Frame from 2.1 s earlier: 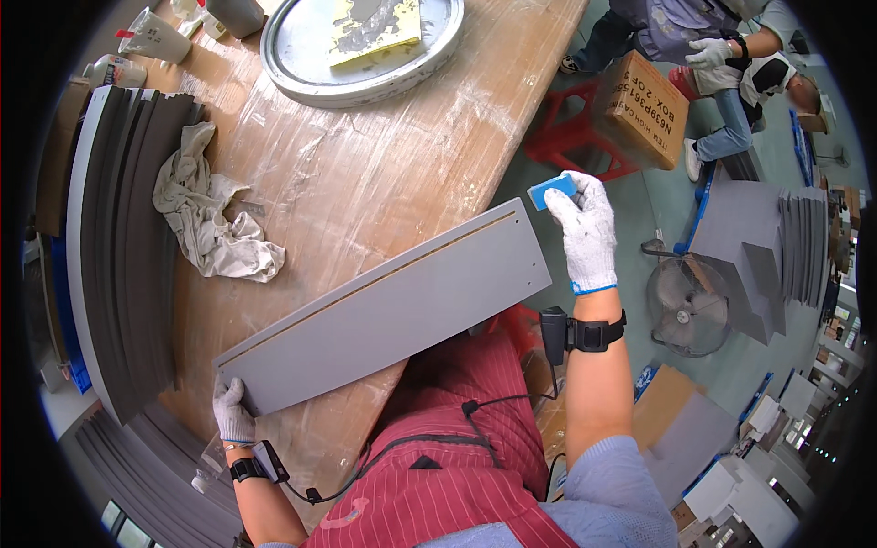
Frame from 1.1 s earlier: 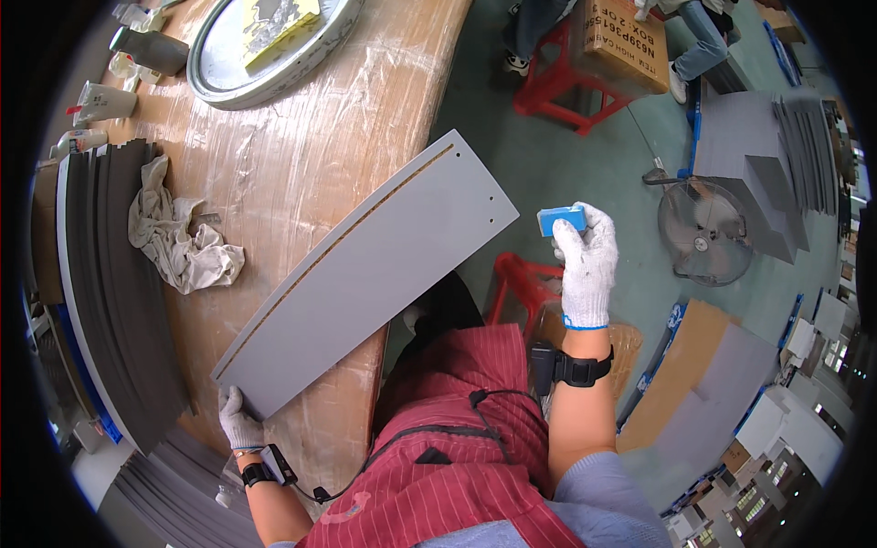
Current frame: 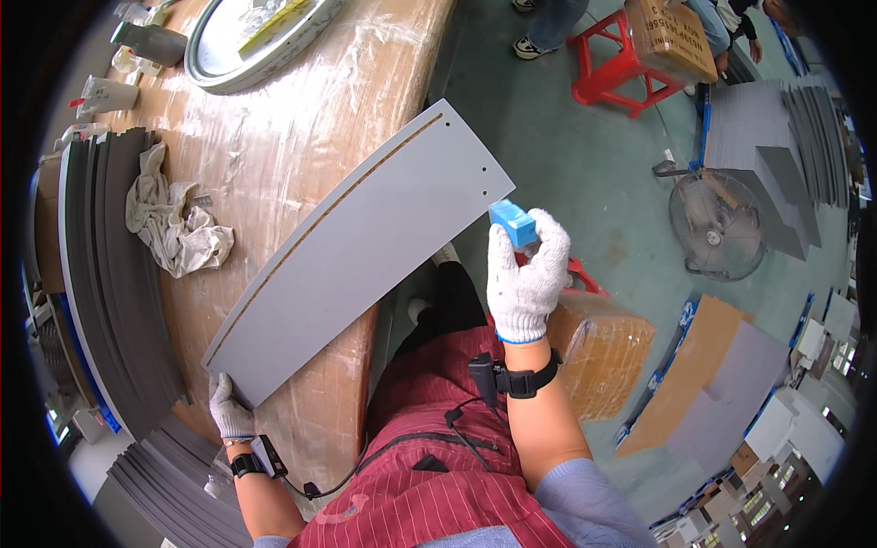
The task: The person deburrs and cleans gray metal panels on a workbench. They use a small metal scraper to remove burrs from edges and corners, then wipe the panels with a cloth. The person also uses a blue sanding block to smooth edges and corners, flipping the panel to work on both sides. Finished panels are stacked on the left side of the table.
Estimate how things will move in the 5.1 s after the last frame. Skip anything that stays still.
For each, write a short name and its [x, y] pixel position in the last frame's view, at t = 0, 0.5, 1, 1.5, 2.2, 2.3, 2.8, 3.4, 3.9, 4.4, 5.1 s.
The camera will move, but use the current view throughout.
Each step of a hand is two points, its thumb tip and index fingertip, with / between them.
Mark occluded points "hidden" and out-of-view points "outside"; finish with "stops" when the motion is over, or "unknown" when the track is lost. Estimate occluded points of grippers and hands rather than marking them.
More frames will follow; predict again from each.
long gray grooved panel: [352, 251] [357, 210] [359, 208] [346, 227] [254, 360] [233, 373] [209, 402] [198, 424] [213, 433] [208, 457] [87, 461]
blue sanding block: [513, 223] [543, 127] [409, 245] [460, 199] [322, 382] [313, 381] [245, 510] outside [291, 510] [282, 462] hidden
left hand: [221, 373]/[221, 358] [224, 351]/[225, 338] [226, 348]/[226, 334] [225, 349]/[238, 335] [210, 405]/[215, 369] [205, 411]/[207, 376] [195, 420]/[197, 387] [195, 425]/[200, 403] [208, 438]/[214, 405] [238, 515]/[165, 424] [112, 484]/[101, 463]
right hand: [495, 228]/[534, 213] [530, 130]/[556, 123] [400, 255]/[426, 228] [442, 208]/[479, 185] [322, 391]/[318, 375] [315, 390]/[310, 368] [260, 504]/[231, 518] [278, 532]/outside outside/[271, 472] [278, 484]/[263, 430] unknown

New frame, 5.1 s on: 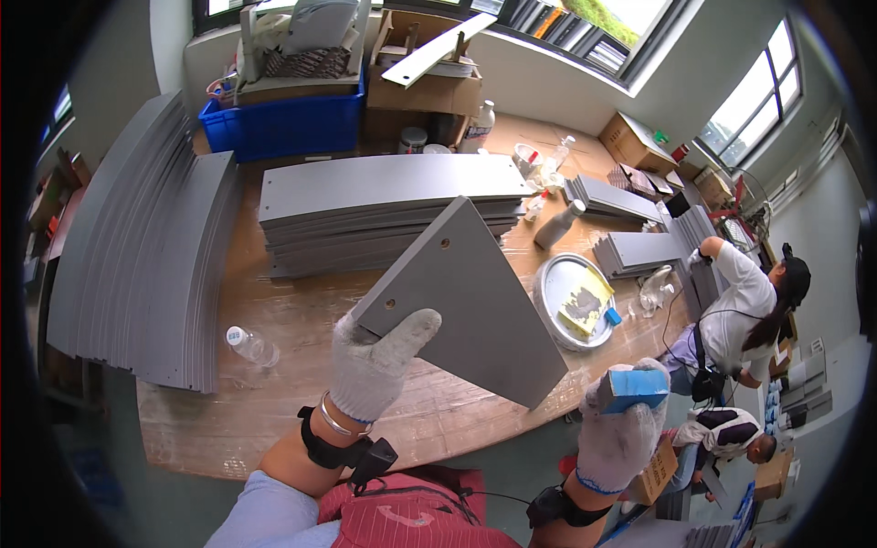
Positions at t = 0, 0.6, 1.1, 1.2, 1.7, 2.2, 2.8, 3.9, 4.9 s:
long gray grooved panel: [466, 301] [389, 287] [382, 294] [394, 343] [380, 364] [340, 377] [347, 383] [381, 392] [391, 399]
blue sanding block: [634, 389] [361, 366] [354, 341] [383, 279] [440, 246] [376, 272] [350, 315] [485, 357] [565, 364]
left hand: [434, 322]/[425, 293] [400, 357]/[370, 296] [393, 372]/[365, 312] [398, 372]/[371, 317] [363, 412]/[342, 350] [319, 422]/[326, 363] [312, 416]/[327, 362] [290, 419]/[287, 370] [237, 406]/[232, 360]
right hand: [636, 413]/[642, 364] [368, 390]/[352, 338] [360, 363]/[347, 313] [381, 306]/[385, 251] [440, 250]/[444, 233] [370, 290]/[393, 257] [339, 336]/[356, 289] [474, 358]/[493, 345] [566, 362]/[568, 360]

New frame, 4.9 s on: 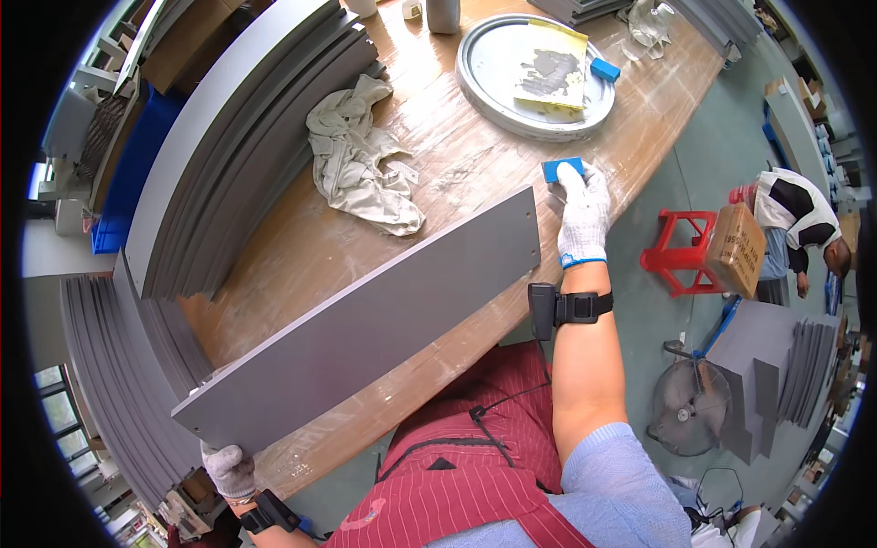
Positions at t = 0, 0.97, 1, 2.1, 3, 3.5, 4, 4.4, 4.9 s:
long gray grooved panel: [377, 325] [450, 312] [450, 313] [442, 295] [471, 273] [461, 314] [410, 373] [407, 384] [435, 353]
blue sanding block: [563, 170] [618, 256] [617, 260] [621, 340] [506, 344] [578, 335] [329, 473] [330, 484] [457, 405]
left hand: [235, 449]/[215, 409] [289, 331]/[285, 324] [289, 331]/[285, 324] [281, 322]/[276, 317] [315, 313]/[312, 308] [315, 341]/[334, 340] [334, 383]/[358, 370] [336, 384]/[357, 376] [319, 367]/[335, 367]
right hand: [562, 167]/[566, 162] [614, 257]/[622, 251] [614, 261]/[622, 256] [609, 337]/[629, 339] [507, 345]/[536, 335] [568, 330]/[597, 324] [338, 470]/[325, 469] [344, 472]/[336, 470] [462, 394]/[484, 381]

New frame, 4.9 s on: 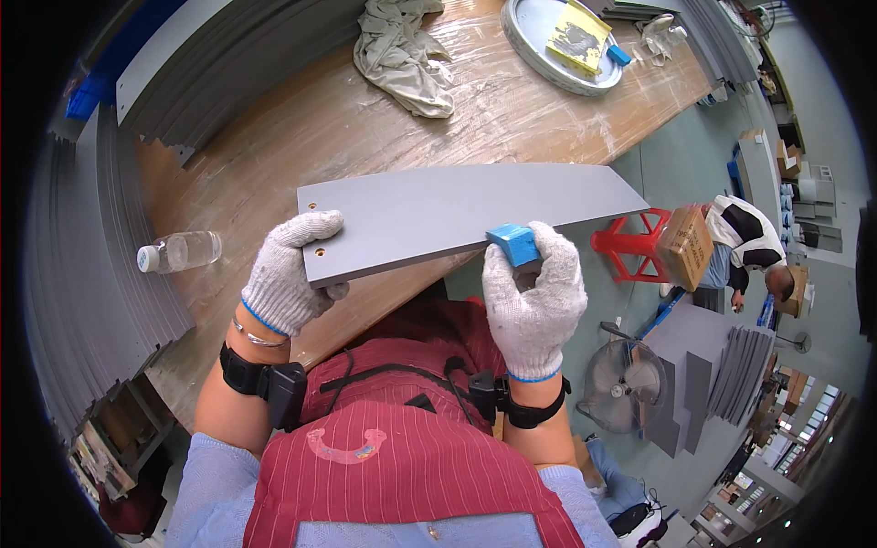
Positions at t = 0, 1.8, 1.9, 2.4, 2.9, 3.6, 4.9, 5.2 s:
long gray grooved panel: [473, 210] [432, 216] [439, 205] [472, 218] [447, 219] [446, 209] [473, 212] [464, 185]
blue sanding block: [514, 244] hidden [565, 47] stops
crumpled white cloth: [403, 58] [544, 39] [591, 195] [420, 217] [670, 266] [343, 210] [472, 193] [637, 155]
left hand: [333, 210]/[347, 219] [303, 222]/[305, 225] [304, 210]/[307, 211] [284, 227]/[288, 224] [271, 229]/[272, 230] [268, 201]/[306, 198] [273, 243]/[274, 240] [281, 258]/[280, 232]
right hand: [502, 250]/[537, 227] [639, 37]/[641, 19] [638, 150]/[662, 112] [394, 221]/[400, 181] [668, 246]/[674, 229] [312, 246]/[319, 197] [482, 194]/[480, 173] [649, 164]/[653, 147]

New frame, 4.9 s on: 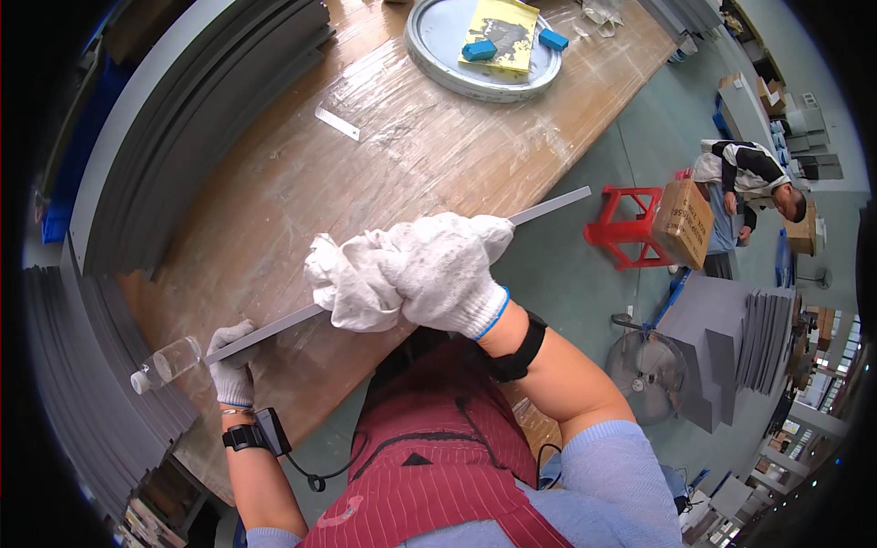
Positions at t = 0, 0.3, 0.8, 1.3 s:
long gray grooved panel: [411, 274] [396, 248] [374, 282] [355, 290]
crumpled white cloth: [384, 274] [595, 154] [432, 190] [332, 373]
left hand: [241, 337]/[241, 334] [250, 350]/[243, 326] [224, 356]/[254, 336] [220, 357]/[259, 327]
right hand: [394, 273]/[386, 252] [609, 164]/[611, 141] [411, 218]/[459, 163] [340, 421]/[332, 414]

